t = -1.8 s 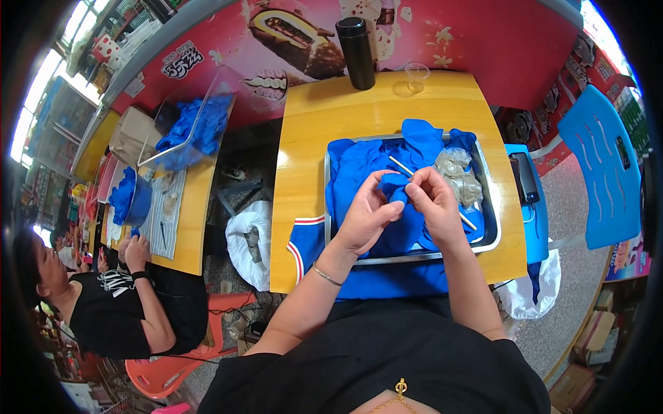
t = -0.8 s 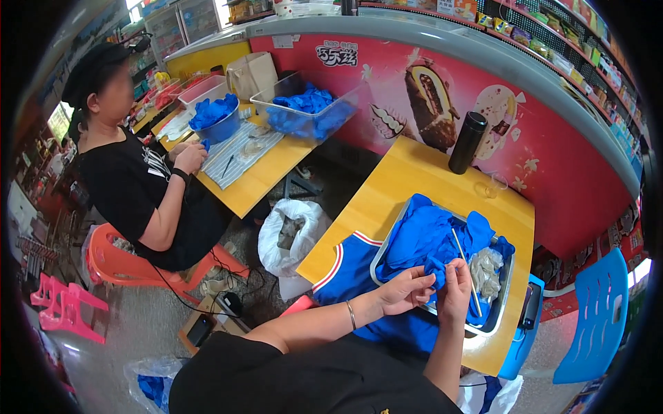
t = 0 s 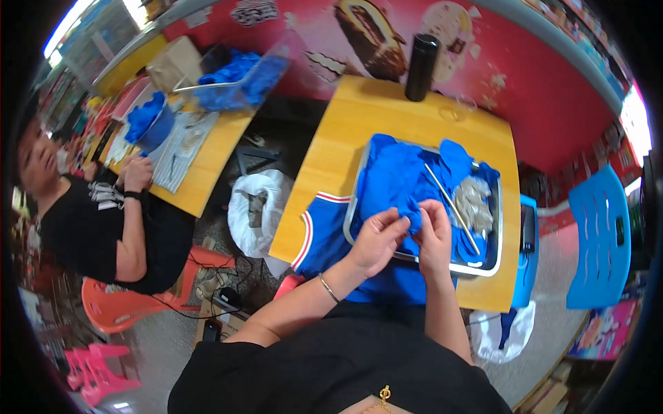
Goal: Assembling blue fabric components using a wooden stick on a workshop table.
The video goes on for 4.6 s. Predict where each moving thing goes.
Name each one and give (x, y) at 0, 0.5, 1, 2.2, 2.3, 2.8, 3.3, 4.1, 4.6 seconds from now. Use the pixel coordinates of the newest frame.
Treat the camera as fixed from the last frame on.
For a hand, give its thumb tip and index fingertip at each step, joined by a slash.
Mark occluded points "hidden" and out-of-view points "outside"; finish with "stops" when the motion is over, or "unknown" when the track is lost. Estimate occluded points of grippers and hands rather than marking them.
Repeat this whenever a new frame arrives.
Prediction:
blue fabric piece: (410, 216) (411, 209) (416, 194) (417, 202) (416, 203) (421, 204) (432, 205) (433, 203) (422, 199)
left hand: (407, 220)/(411, 212) (409, 204)/(409, 204) (415, 195)/(414, 190) (411, 200)/(416, 196) (411, 199)/(420, 196) (427, 213)/(417, 209) (436, 232)/(437, 214) (438, 218)/(436, 215) (428, 201)/(430, 197)
right hand: (425, 211)/(425, 207) (420, 215)/(428, 208) (427, 201)/(436, 198) (427, 192)/(426, 197) (427, 192)/(426, 197) (433, 189)/(435, 196) (441, 195)/(443, 196) (439, 184)/(441, 184) (434, 206)/(437, 197)

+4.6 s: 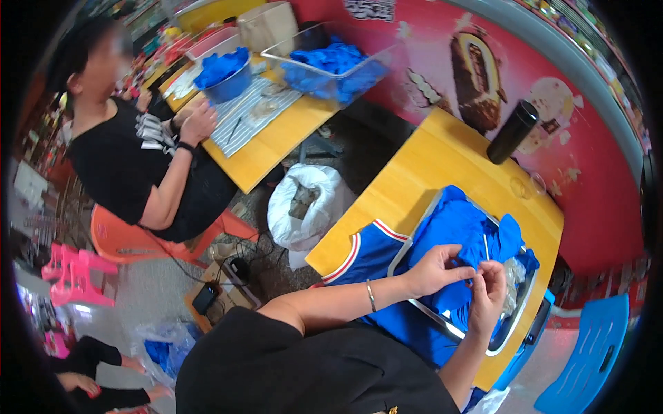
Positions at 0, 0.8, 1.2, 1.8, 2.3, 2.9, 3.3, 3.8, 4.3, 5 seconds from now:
blue fabric piece: (469, 262) (461, 252) (456, 248) (455, 246) (455, 249) (455, 258) (453, 263) (458, 263) (458, 269) (471, 272)
left hand: (474, 267)/(477, 263) (463, 252)/(467, 247) (458, 246)/(459, 243) (455, 248)/(456, 245) (452, 246)/(454, 248) (449, 244)/(455, 257) (455, 260)/(461, 255) (456, 258)/(460, 252) (454, 282)/(459, 259) (465, 270)/(467, 260)
right hand: (476, 272)/(483, 264) (474, 261)/(481, 259) (461, 268)/(471, 259) (460, 266)/(473, 262) (459, 265)/(470, 260) (460, 270)/(469, 265) (470, 260)/(475, 248) (470, 264)/(472, 262) (474, 274)/(483, 253) (493, 267)/(495, 270)

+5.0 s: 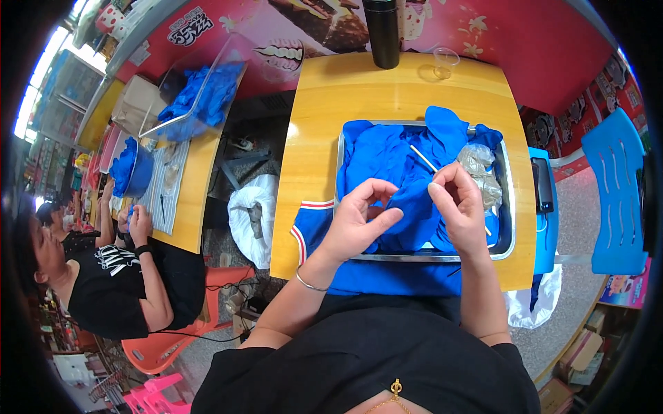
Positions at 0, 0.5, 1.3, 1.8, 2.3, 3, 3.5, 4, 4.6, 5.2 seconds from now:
blue fabric piece: (411, 205) (376, 177) (373, 165) (388, 188) (383, 191) (355, 205) (348, 203) (359, 203) (364, 224) (364, 220)
wooden stick: (452, 187) (446, 181) (421, 198) (422, 212) (426, 208) (410, 213) (395, 220) (405, 219) (406, 242) (408, 235)
left hand: (403, 207)/(400, 194) (373, 166)/(380, 157) (356, 153)/(370, 141) (403, 190)/(407, 178) (401, 200)/(400, 168) (339, 171)/(372, 148) (331, 182)/(361, 153) (369, 193)/(374, 170) (388, 214)/(393, 197) (388, 214)/(393, 193)
right hand: (433, 186)/(439, 187) (462, 190)/(464, 183) (451, 210)/(448, 203) (431, 218)/(429, 209) (433, 215)/(432, 209) (415, 215)/(412, 209) (407, 229)/(403, 218) (412, 229)/(410, 217) (414, 243)/(408, 231) (410, 237)/(407, 224)

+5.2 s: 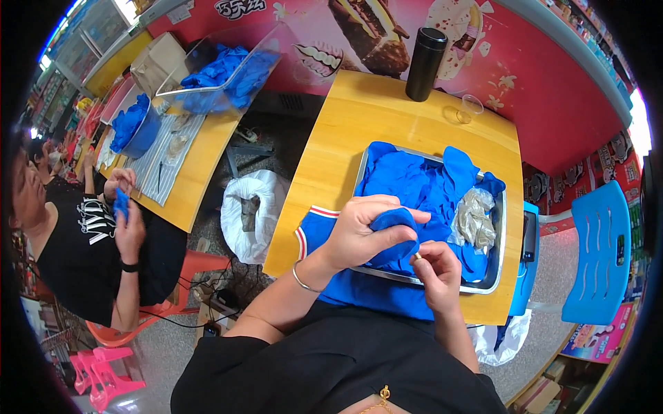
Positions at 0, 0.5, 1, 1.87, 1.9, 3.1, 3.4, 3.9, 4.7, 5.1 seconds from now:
blue fabric piece: (394, 234) (389, 232) (388, 231) (380, 230) (380, 230) (397, 225) (397, 227) (396, 227) (398, 241) (388, 244)
wooden stick: (417, 256) (411, 256) (409, 254) (405, 244) (405, 244) (423, 244) (424, 245) (412, 249) (419, 244) (411, 251)
left hand: (417, 232)/(424, 215) (387, 216)/(409, 194) (389, 220)/(409, 206) (384, 223)/(386, 197) (384, 223)/(385, 198) (391, 208)/(399, 201) (396, 211)/(401, 205) (390, 205)/(398, 198) (389, 193)/(392, 197) (414, 213)/(408, 216)
right hand: (419, 258)/(420, 246) (415, 261)/(414, 250) (412, 259)/(411, 249) (414, 254)/(416, 244) (413, 254)/(415, 244) (424, 250)/(425, 242) (424, 250)/(426, 242) (417, 253)/(413, 242) (432, 258)/(430, 246) (432, 260)/(423, 250)

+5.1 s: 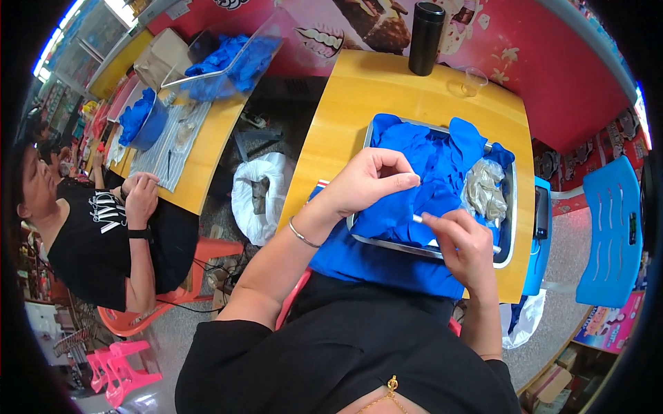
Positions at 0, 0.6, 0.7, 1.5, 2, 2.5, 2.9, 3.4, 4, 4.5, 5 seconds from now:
blue fabric piece: (394, 210) (403, 197) (406, 196) (410, 193) (408, 200) (419, 206) (420, 196) (414, 213) (403, 195) (397, 197) (398, 201)
wooden stick: (418, 218) (429, 223) (430, 220) (430, 214) (424, 220) (430, 240) (438, 213) (432, 231) (428, 210) (422, 218) (420, 231)
left hand: (419, 177)/(413, 182) (390, 167)/(411, 155) (400, 185)/(407, 171) (404, 187)/(411, 173) (417, 192)/(424, 181) (419, 193)/(425, 176) (420, 188)/(428, 178) (426, 195)/(438, 179) (400, 178)/(408, 166) (405, 200)/(405, 183) (404, 208)/(410, 187)
right hand: (441, 228)/(431, 216) (437, 229)/(432, 218) (437, 228)/(432, 217) (441, 223)/(438, 210) (432, 227)/(427, 214) (436, 231)/(429, 219) (444, 222)/(445, 213) (437, 233)/(431, 224) (435, 223)/(438, 208) (432, 229)/(432, 215) (426, 237)/(420, 224)

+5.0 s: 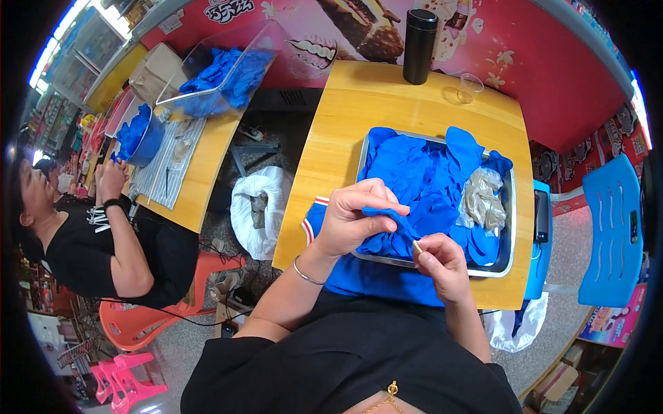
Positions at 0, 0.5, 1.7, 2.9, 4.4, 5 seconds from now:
blue fabric piece: (394, 223) (410, 218) (411, 233) (406, 229) (401, 217) hidden
wooden stick: (417, 247) (429, 235) (432, 234) (434, 241) (443, 241) (420, 211)
left hand: (400, 230)/(405, 209) (413, 216)/(421, 196) (419, 215)/(426, 195) (399, 205)/(406, 199) (390, 197)/(389, 196) (416, 217)/(413, 213)
right hand: (423, 253)/(418, 241) (433, 244)/(432, 232) (429, 247)/(425, 234) (435, 248)/(433, 234) (452, 246)/(446, 240) (431, 218)/(437, 210)

